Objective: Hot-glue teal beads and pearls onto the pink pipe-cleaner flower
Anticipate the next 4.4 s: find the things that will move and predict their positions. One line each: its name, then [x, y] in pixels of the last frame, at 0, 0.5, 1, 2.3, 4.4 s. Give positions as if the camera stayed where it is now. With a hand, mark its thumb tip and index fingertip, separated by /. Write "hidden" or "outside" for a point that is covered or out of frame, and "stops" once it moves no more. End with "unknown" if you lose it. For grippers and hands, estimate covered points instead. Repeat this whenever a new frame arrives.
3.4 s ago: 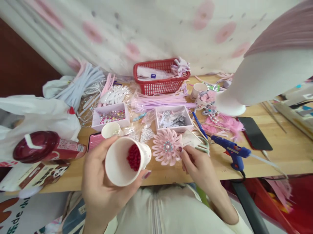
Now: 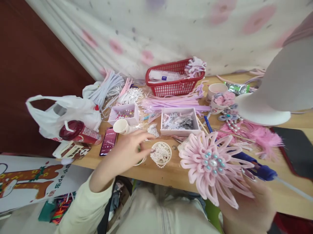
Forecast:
pink pipe-cleaner flower: [214, 165] [192, 157] [177, 151] [164, 154] hidden
left hand: [149, 148]/[153, 142] [134, 153]/[137, 158] [136, 153]/[137, 158] [152, 141]/[157, 141] [131, 153]/[135, 156]
right hand: [245, 174]/[241, 175] [211, 160]/[212, 155] [191, 150]/[192, 152] [169, 148]/[169, 148] unknown

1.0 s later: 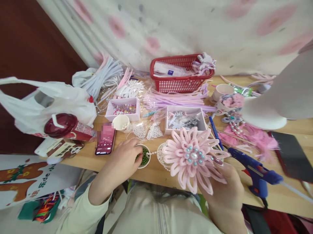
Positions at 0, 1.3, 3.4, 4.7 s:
pink pipe-cleaner flower: [194, 157] [179, 160] hidden [220, 161]
bunch of white pearl strings: [162, 155] [162, 155] [162, 155] [158, 145]
left hand: [138, 154]/[139, 159] [162, 144]/[169, 144] [135, 155]/[139, 158] [140, 145]/[147, 141]
right hand: [213, 158]/[211, 160] [191, 156]/[186, 154] unknown

